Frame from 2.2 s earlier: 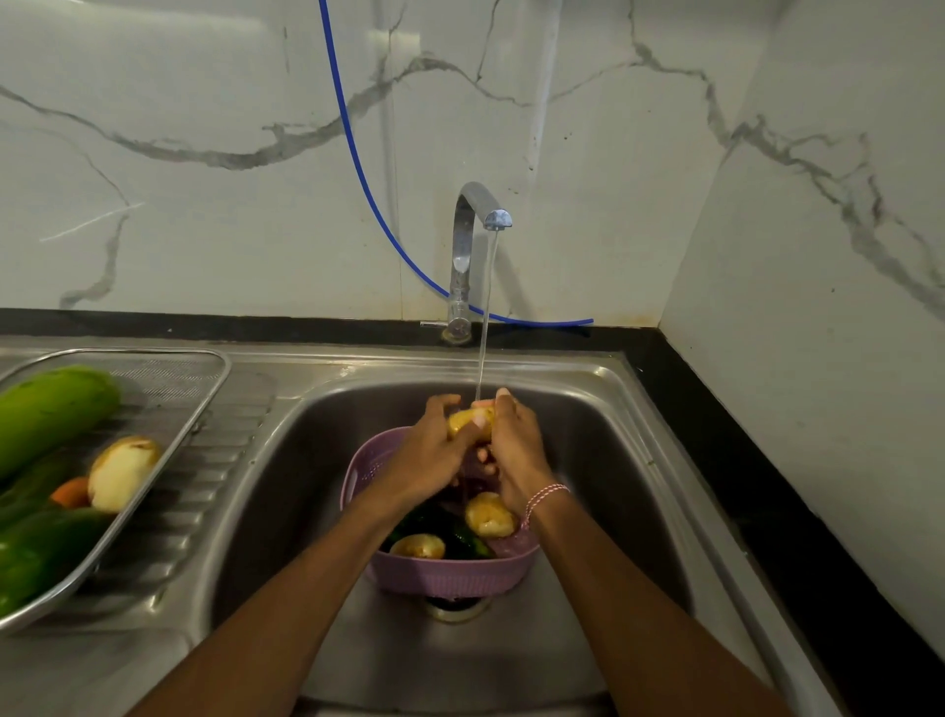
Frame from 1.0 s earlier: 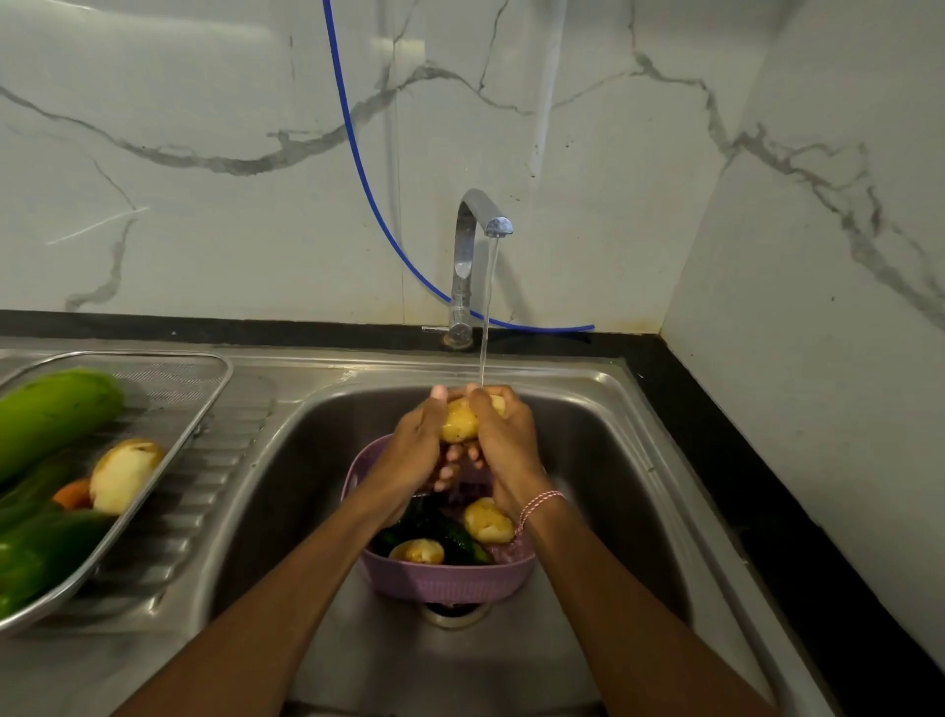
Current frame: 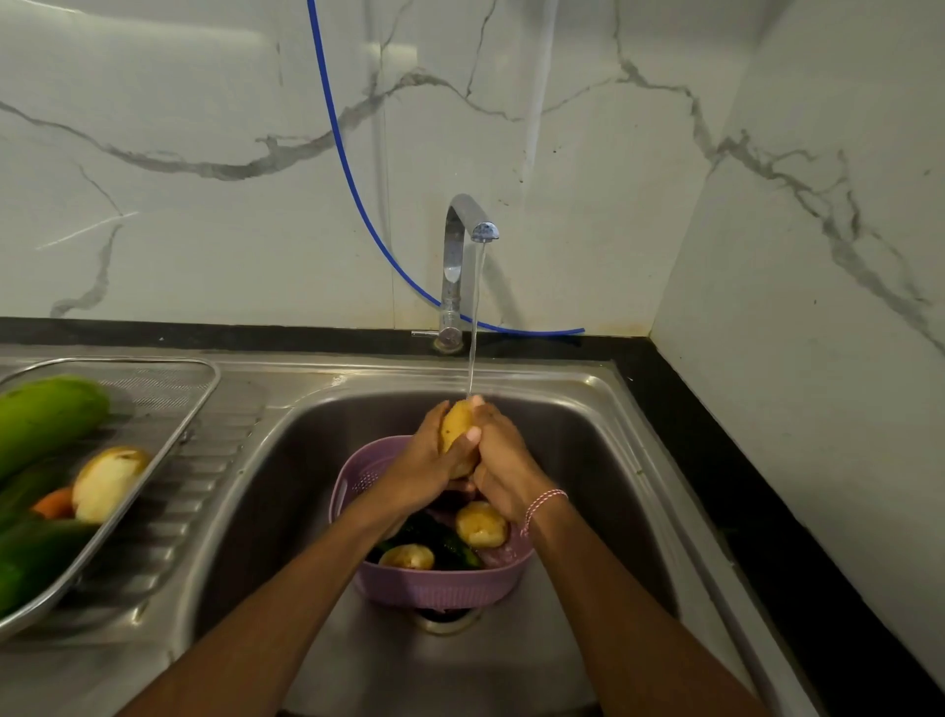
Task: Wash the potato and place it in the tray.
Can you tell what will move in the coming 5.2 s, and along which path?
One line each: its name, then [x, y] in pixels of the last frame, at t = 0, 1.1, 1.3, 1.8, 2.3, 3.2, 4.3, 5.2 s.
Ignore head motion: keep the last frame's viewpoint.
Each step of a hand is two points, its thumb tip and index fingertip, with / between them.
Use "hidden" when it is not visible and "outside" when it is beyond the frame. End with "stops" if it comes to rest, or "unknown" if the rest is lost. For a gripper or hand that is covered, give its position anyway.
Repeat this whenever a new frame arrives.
long yellow potato: [458, 430] [460, 427] [441, 419] [461, 436] [461, 451] [434, 439] [451, 442] [442, 478]
left hand: [482, 429]/[457, 395] [451, 398]/[474, 446] [421, 394]/[453, 437] [443, 408]/[460, 459] [444, 426]/[470, 465] [419, 404]/[444, 443] [433, 455]/[450, 425] [411, 500]/[409, 440]
right hand: [474, 396]/[459, 406] [469, 381]/[453, 401] [447, 406]/[445, 383] [476, 397]/[455, 401] [491, 399]/[463, 413] [443, 417]/[428, 410] [441, 445]/[435, 423] [438, 487]/[436, 450]

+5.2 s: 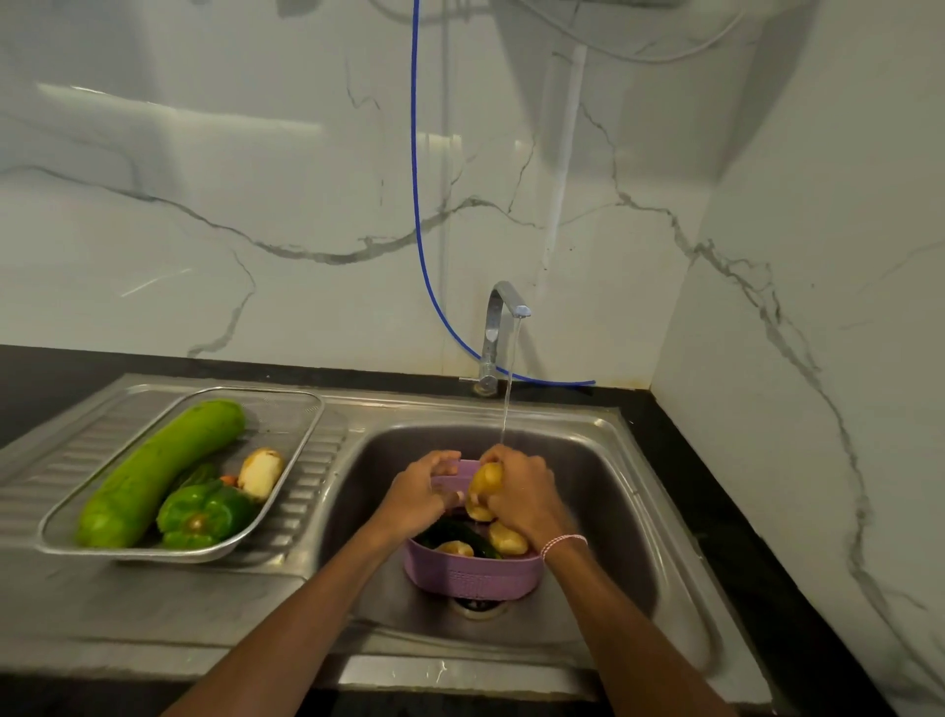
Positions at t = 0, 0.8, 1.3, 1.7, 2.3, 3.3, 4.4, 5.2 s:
long yellow potato: [484, 486] [214, 423] [210, 469] [193, 471] stops
oval yellow potato: [455, 550] [455, 550] [455, 550] [455, 550] hidden [500, 460] [495, 455] [492, 472]
left hand: [462, 500]/[461, 457] [215, 447]/[199, 409] [184, 448]/[181, 462] [398, 427]/[402, 428] [475, 541]/[462, 535] [497, 457]/[506, 439] [498, 445]/[502, 431] [473, 438]/[493, 442]
right hand: [482, 491]/[481, 464] [224, 403]/[237, 409] [229, 445]/[228, 447] [416, 427]/[408, 425] [495, 496]/[494, 508] [513, 440]/[502, 445] [500, 433]/[491, 439] [473, 457]/[484, 452]

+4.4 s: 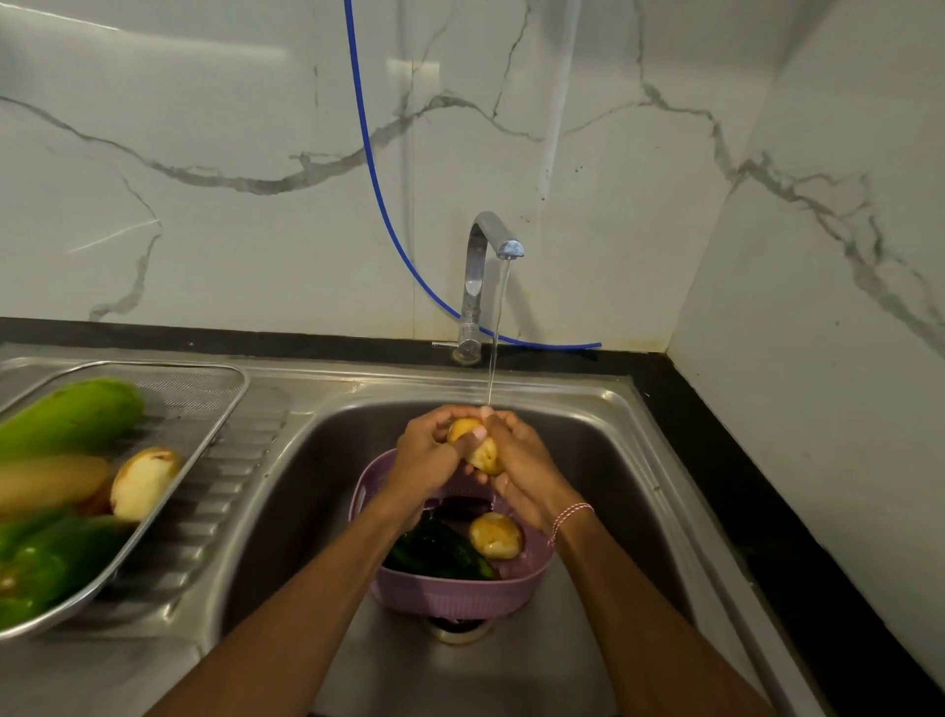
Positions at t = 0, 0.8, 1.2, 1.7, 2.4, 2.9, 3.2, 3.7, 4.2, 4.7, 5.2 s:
oval yellow potato: [475, 444] [473, 465] [478, 436] [486, 449] [464, 437] [462, 448] [482, 444] [489, 437] [487, 426] [475, 432] [478, 438]
left hand: [480, 431]/[485, 413] [448, 421]/[474, 425] [498, 457]/[495, 414] [509, 466]/[494, 419] [459, 422]/[475, 419] [452, 421]/[471, 427] [500, 451]/[497, 423] [481, 433]/[498, 413] [466, 405]/[481, 409] [472, 424]/[482, 402] [477, 442]/[486, 402]
right hand: [483, 414]/[471, 421] [447, 447]/[463, 438] [484, 414]/[469, 408] [490, 408]/[481, 417] [484, 410]/[469, 410] [460, 429]/[445, 421] [492, 414]/[475, 418] [488, 414]/[480, 412] [470, 409]/[462, 406] [474, 417]/[466, 406] [487, 406]/[473, 414]

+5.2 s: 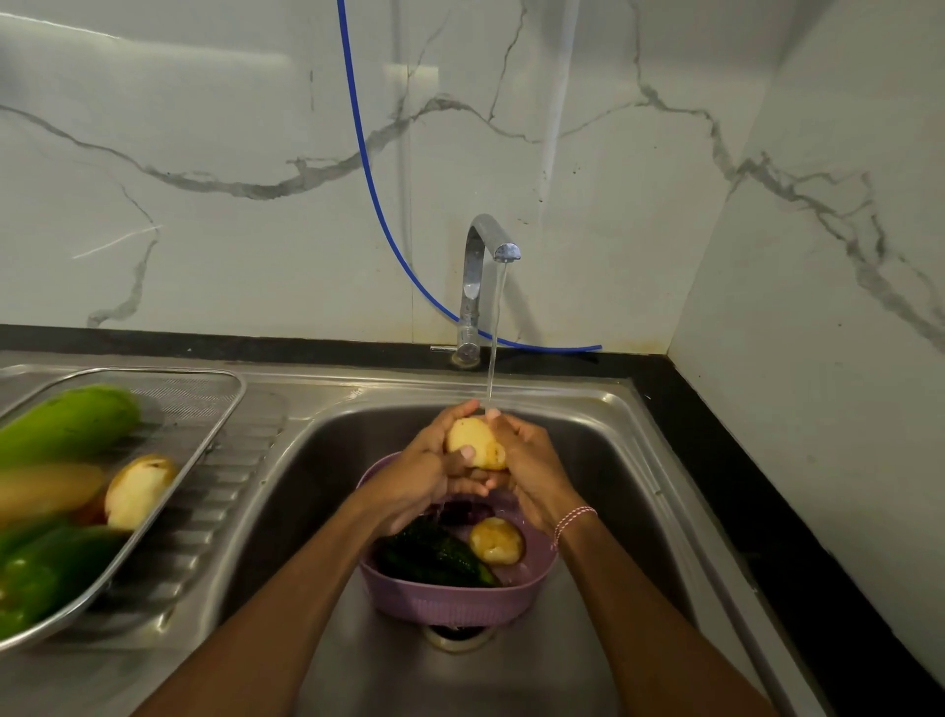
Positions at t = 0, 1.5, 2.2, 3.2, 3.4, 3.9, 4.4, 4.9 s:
oval yellow potato: [475, 444] [484, 438] [477, 437] [479, 453] [494, 447] [508, 454] [475, 446] [475, 453]
left hand: [475, 447]/[485, 406] [472, 430]/[484, 419] [469, 423]/[469, 410] [455, 422]/[481, 422] [470, 435]/[490, 412] [513, 476]/[501, 419] [484, 475]/[475, 418] [476, 480]/[469, 407]
right hand: [486, 410]/[472, 418] [487, 414]/[473, 413] [476, 419]/[462, 417] [469, 414]/[477, 419] [499, 405]/[486, 412] [502, 418]/[494, 424] [477, 423]/[467, 424] [476, 419]/[462, 437]

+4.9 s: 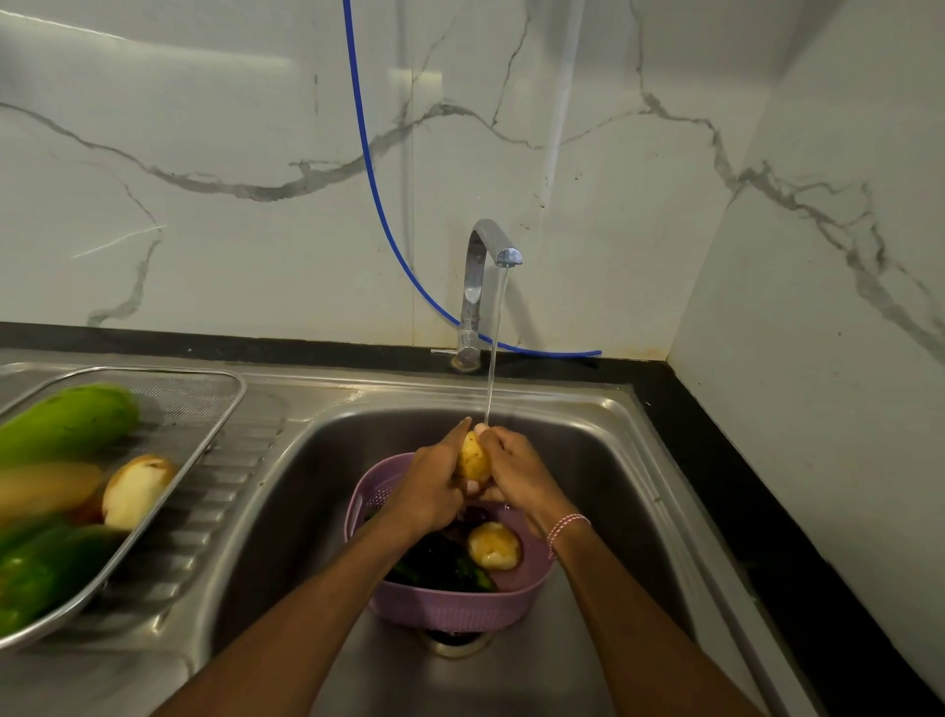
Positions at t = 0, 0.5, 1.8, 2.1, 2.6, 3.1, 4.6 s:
oval yellow potato: [474, 457] [472, 455] [471, 446] [480, 439] [471, 436] [464, 478] [108, 488]
left hand: [475, 484]/[469, 411] [467, 484]/[469, 414] [462, 429]/[470, 424] [469, 436]/[471, 423] [453, 422]/[463, 404] [440, 447]/[447, 450] [45, 472]/outside
right hand: [475, 423]/[461, 441] [476, 431]/[460, 441] [492, 432]/[472, 433] [502, 437]/[485, 435] [486, 431]/[472, 424] [455, 446]/[448, 461] [96, 460]/[77, 439]

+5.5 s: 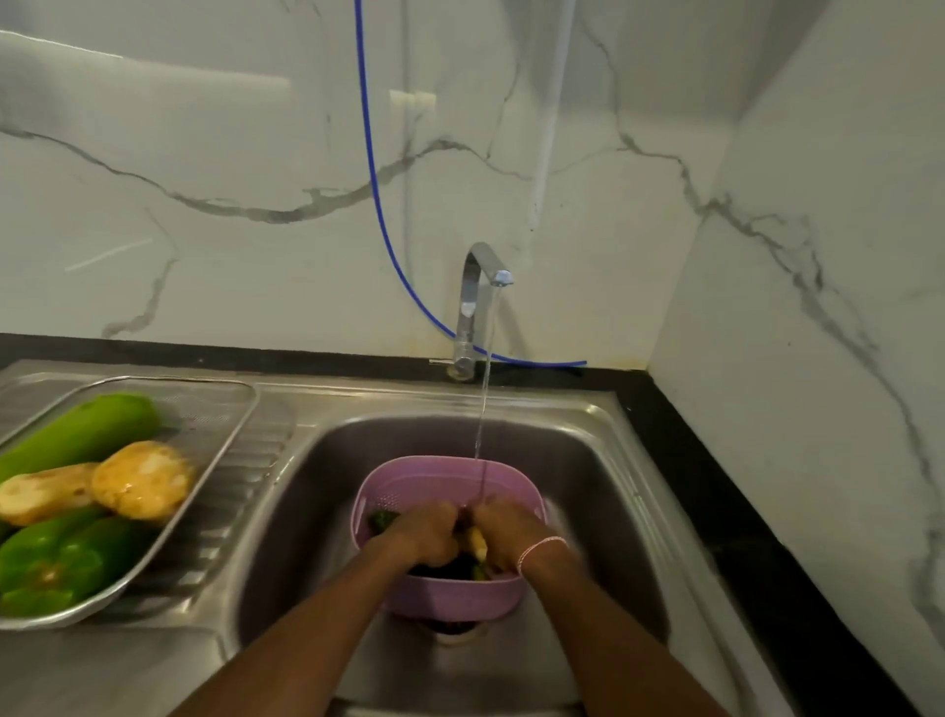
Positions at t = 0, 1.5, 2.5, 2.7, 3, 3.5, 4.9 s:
round yellow potato: [478, 544] [473, 474] [467, 448] [474, 450] [487, 462] [473, 447] [481, 442]
left hand: [461, 540]/[465, 535] [463, 443]/[482, 445] [450, 424]/[471, 409] [459, 430]/[477, 407] [477, 435]/[491, 415] [461, 424]/[476, 425] [453, 418]/[495, 467]
right hand: [480, 536]/[476, 524] [483, 429]/[471, 444] [460, 432]/[453, 421] [462, 428]/[461, 422] [477, 432]/[467, 433] [468, 419]/[462, 428] [466, 424]/[466, 411]

